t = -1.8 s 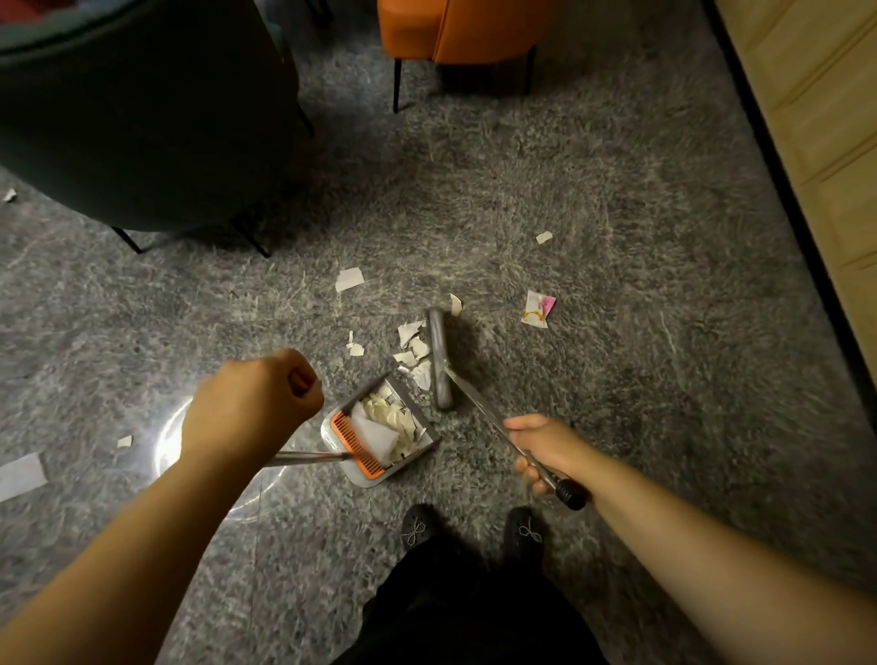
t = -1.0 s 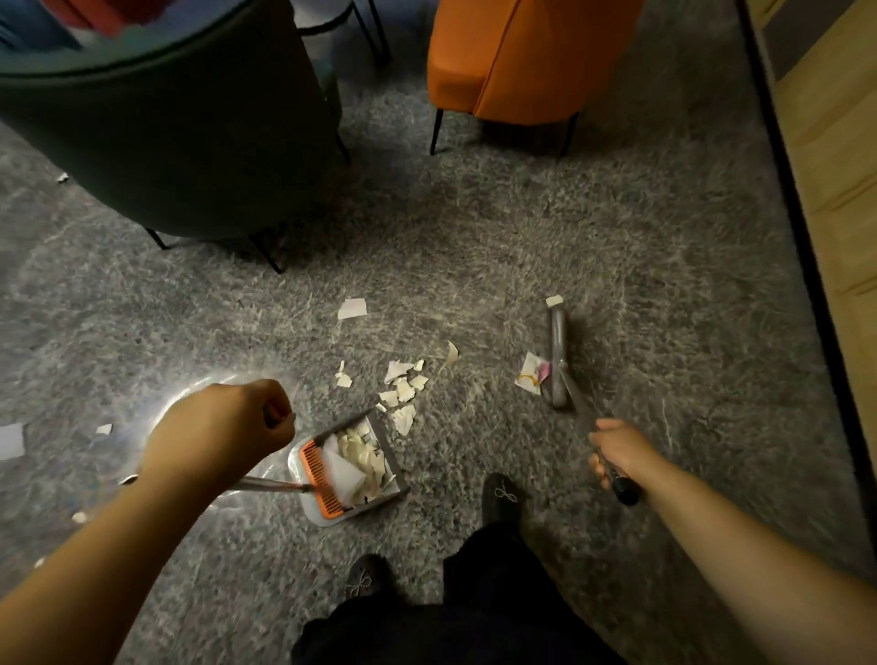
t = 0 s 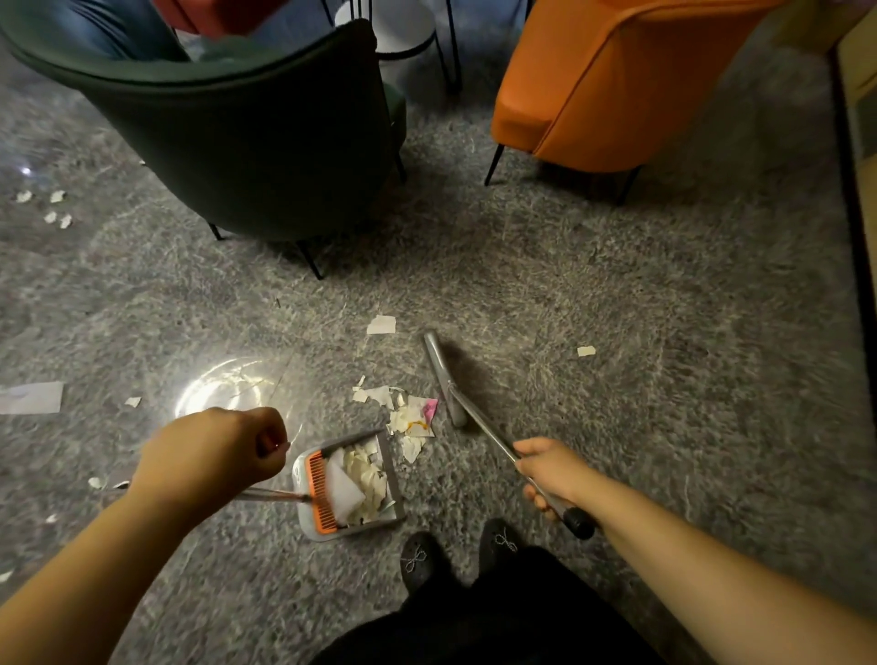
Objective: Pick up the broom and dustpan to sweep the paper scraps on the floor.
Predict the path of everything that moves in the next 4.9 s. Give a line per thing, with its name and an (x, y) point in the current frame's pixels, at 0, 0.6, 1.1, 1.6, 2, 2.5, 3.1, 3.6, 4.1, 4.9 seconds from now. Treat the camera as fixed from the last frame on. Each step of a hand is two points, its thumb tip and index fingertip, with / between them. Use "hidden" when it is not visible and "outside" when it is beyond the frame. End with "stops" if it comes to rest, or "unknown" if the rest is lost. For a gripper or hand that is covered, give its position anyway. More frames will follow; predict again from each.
grey broom with metal handle: (460, 399) (574, 323) (649, 297) (578, 315) (473, 322) (408, 258) (394, 274) (424, 350) (450, 372) (463, 423)
grey dustpan with orange comb: (347, 484) (410, 425) (418, 422) (419, 407) (412, 378) (375, 341) (387, 357) (448, 433) (496, 499) (490, 527)
pile of white paper scraps: (404, 418) (390, 406) (390, 406) (390, 406) (390, 406) (390, 406) (390, 406) (425, 382) (453, 427) (458, 457)
pink and white wrapper: (421, 414) (417, 407) (417, 407) (417, 407) (417, 407) (417, 407) (417, 407) (429, 406) (471, 421) (475, 449)
square white paper piece: (381, 325) (381, 325) (381, 325) (381, 325) (381, 325) (381, 325) (383, 330) (406, 389) (437, 414) hidden
small white paper scrap: (586, 351) (586, 351) (586, 351) (534, 361) (445, 380) (430, 392) (430, 392) (430, 392) (430, 392) hidden
left hand: (279, 449)/(273, 445) (318, 403)/(307, 407) (295, 426)/(289, 416) (294, 419)/(283, 409) (341, 387)/(328, 383) (292, 390)/(284, 381) (326, 443)/(301, 441) (393, 549)/(398, 570) (434, 586)/(436, 606) (399, 567)/(399, 590)
right hand: (522, 463)/(513, 442) (615, 371)/(610, 357) (685, 331)/(674, 322) (623, 355)/(604, 353) (530, 347)/(514, 348) (471, 265)/(455, 265) (452, 252)/(439, 268) (486, 315)/(476, 332) (521, 332)/(499, 345) (528, 383)/(509, 399)

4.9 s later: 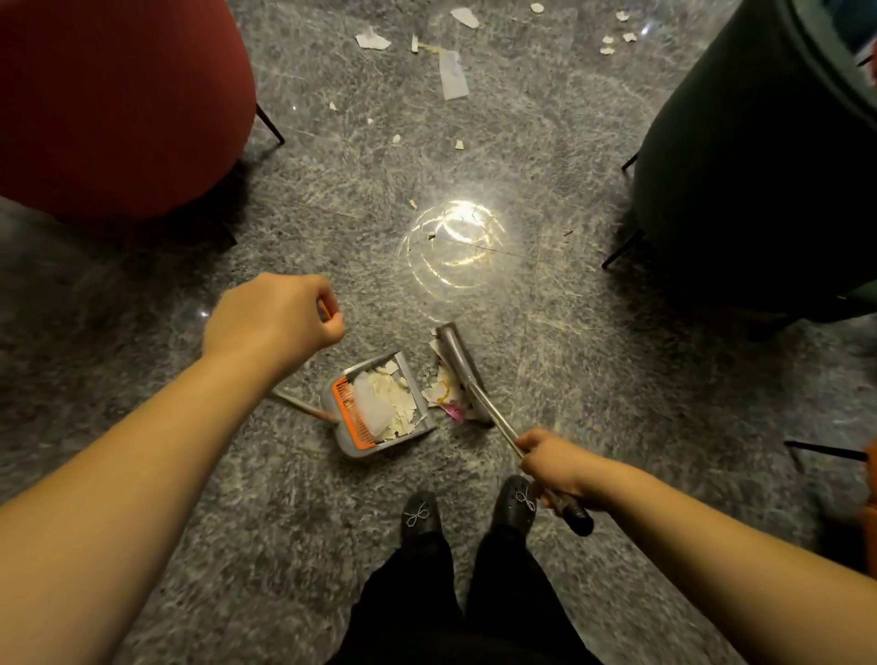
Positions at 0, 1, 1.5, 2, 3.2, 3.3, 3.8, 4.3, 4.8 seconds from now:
grey broom with metal handle: (480, 394) (445, 437) (466, 429) (475, 401) (414, 353) (418, 361) (450, 416) (408, 456) (331, 517)
grey dustpan with orange comb: (381, 404) (390, 432) (392, 440) (350, 443) (316, 422) (318, 424) (337, 480) (304, 515) (249, 555)
pile of white paper scraps: (444, 388) (401, 416) (403, 417) (364, 418) (337, 402) (338, 402) (356, 450) (328, 481) (273, 523)
pink and white wrapper: (454, 406) (410, 446) (419, 457) (381, 454) (351, 440) (353, 441) (372, 491) (342, 525) (290, 559)
square white paper piece: hidden hidden hidden (374, 392) (353, 379) (354, 379) (369, 412) (346, 434) hidden
small white paper scrap: hidden (432, 400) (430, 416) (429, 431) (429, 431) (429, 431) (429, 431) hidden hidden
left hand: (344, 314)/(326, 314) (335, 351)/(316, 356) (295, 379)/(282, 380) (260, 368)/(246, 366) (257, 346)/(235, 350) (254, 354)/(234, 358) (230, 434)/(211, 440) (213, 430)/(192, 435) (185, 456)/(165, 465)
right hand: (535, 464)/(512, 446) (519, 504)/(499, 483) (566, 496)/(540, 475) (540, 451)/(519, 434) (481, 396)/(476, 387) (491, 412)/(479, 397) (546, 477)/(521, 449) (479, 530)/(468, 501) (400, 576)/(397, 559)

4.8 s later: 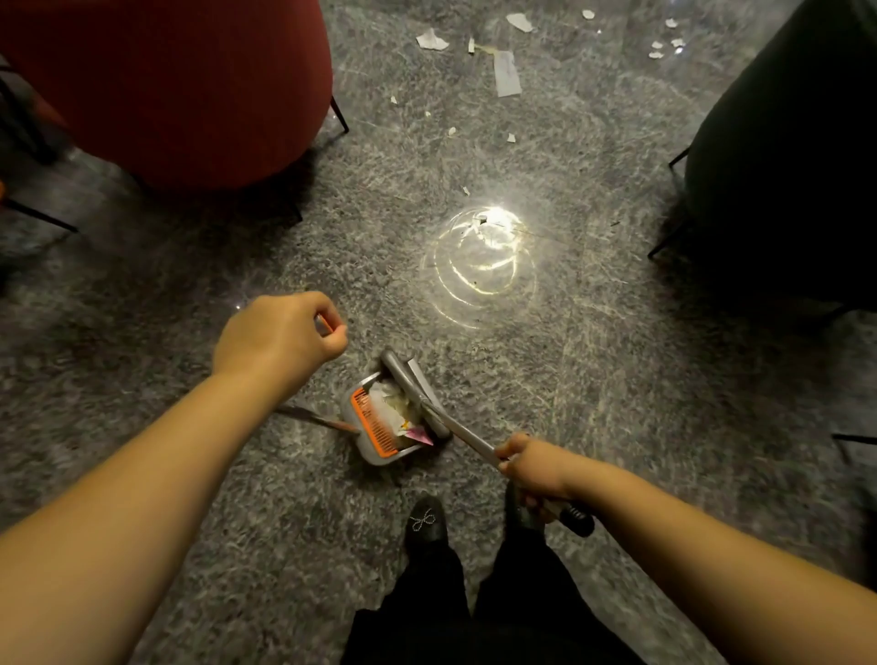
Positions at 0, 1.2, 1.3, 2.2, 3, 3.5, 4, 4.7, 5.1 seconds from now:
grey broom with metal handle: (438, 414) (569, 81) (582, 47) outside outside outside outside outside outside
grey dustpan with orange comb: (393, 415) (554, 14) outside outside outside outside outside outside outside
pile of white paper scraps: (399, 406) (560, 3) outside outside outside outside outside outside outside
pink and white wrapper: (417, 433) (574, 29) outside outside outside outside outside outside outside
left hand: (345, 329)/(332, 332) outside outside outside outside outside outside outside outside
right hand: (504, 462)/(496, 455) (611, 134)/(603, 129) (622, 101)/(618, 91) outside outside outside outside outside outside

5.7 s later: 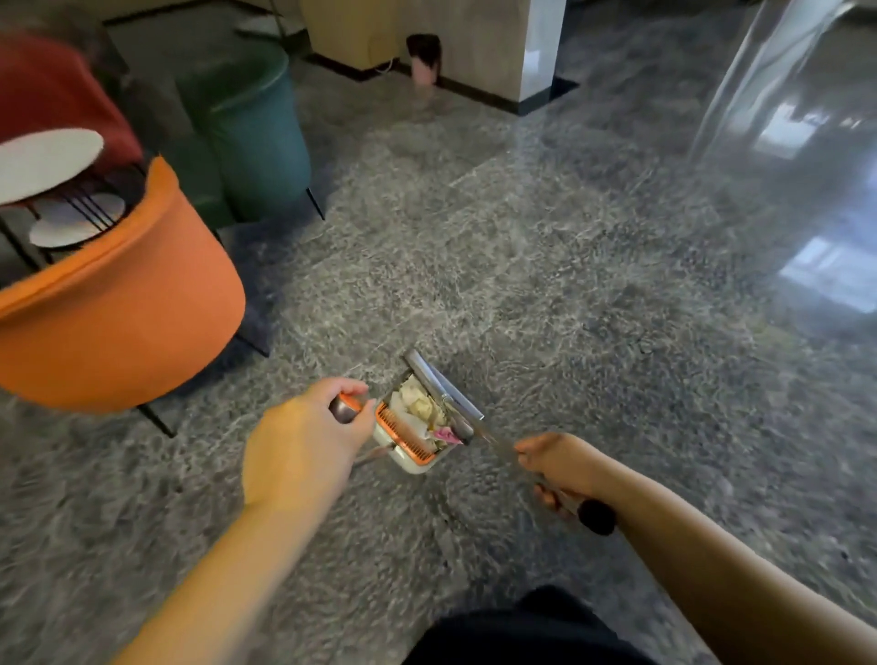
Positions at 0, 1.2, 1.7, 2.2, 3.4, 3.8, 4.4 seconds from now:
grey broom with metal handle: (462, 411) (451, 74) (453, 12) outside outside outside outside
grey dustpan with orange comb: (417, 425) (428, 37) outside outside outside outside outside
pile of white paper scraps: (419, 406) (431, 30) outside outside outside outside outside
pink and white wrapper: (445, 435) (441, 41) outside outside outside outside outside
left hand: (377, 402)/(369, 394) (408, 31)/(407, 24) outside outside outside outside outside
right hand: (520, 455)/(507, 460) (474, 81)/(469, 95) (472, 21)/(470, 23) outside outside outside outside

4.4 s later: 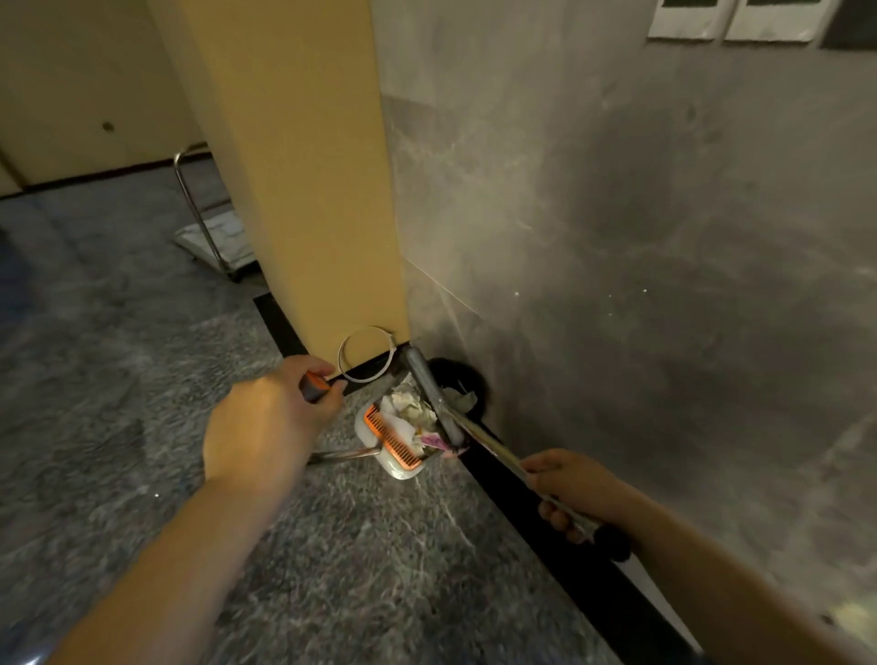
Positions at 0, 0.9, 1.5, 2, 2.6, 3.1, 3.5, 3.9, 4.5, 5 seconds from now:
grey broom with metal handle: (458, 417) (496, 311) (555, 316) (560, 317) (573, 309) (575, 312) (568, 318) (571, 311) (570, 315) (567, 318)
grey dustpan with orange comb: (403, 426) (462, 289) (530, 291) (538, 288) (553, 281) (549, 287) (547, 283) (540, 281) stops
pile of white paper scraps: (411, 410) (465, 300) (525, 303) (531, 301) (543, 296) (541, 302) (541, 299) (537, 297) stops
pink and white wrapper: (434, 441) (466, 317) (531, 325) (539, 325) (550, 319) (549, 327) (550, 320) (544, 317) (551, 323) (547, 324)
left hand: (341, 384)/(326, 368) (441, 243)/(433, 234) (516, 253)/(505, 249) (531, 255)/(517, 246) (543, 257)/(529, 255) (540, 262)/(530, 255) (532, 246)/(519, 241) (520, 246)/(507, 240) (519, 251)/(509, 245) (521, 262)/(511, 256)
right hand: (527, 479)/(518, 470) (547, 344)/(539, 341) (599, 340)/(586, 345) (599, 342)/(587, 348) (609, 339)/(604, 333) (610, 340)/(604, 338) (611, 341)/(597, 352) (607, 339)/(599, 339) (607, 343)/(599, 343) (605, 343)/(590, 349)

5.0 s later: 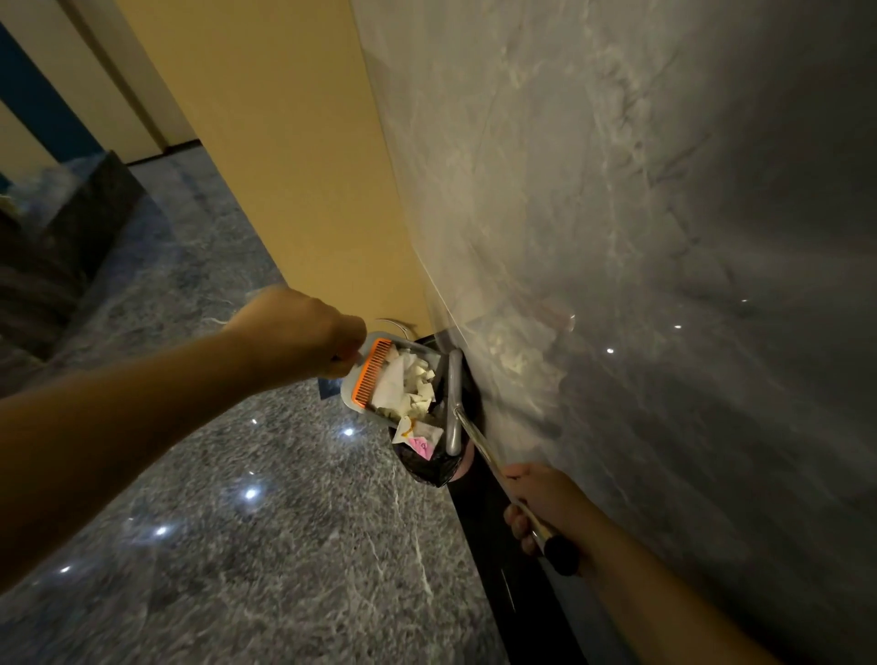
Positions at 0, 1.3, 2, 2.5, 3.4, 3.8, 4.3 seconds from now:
grey dustpan with orange comb: (391, 381) (385, 377) (386, 381) (376, 390) (381, 376) (364, 365) (394, 397)
pile of white paper scraps: (412, 387) (404, 388) (413, 406) (409, 415) (420, 435) stops
left hand: (358, 352)/(357, 335) (343, 346)/(339, 339) (340, 347)/(337, 334) (355, 353)/(352, 336) (333, 307)/(325, 288) (318, 281)/(310, 259) (370, 332)/(360, 317)

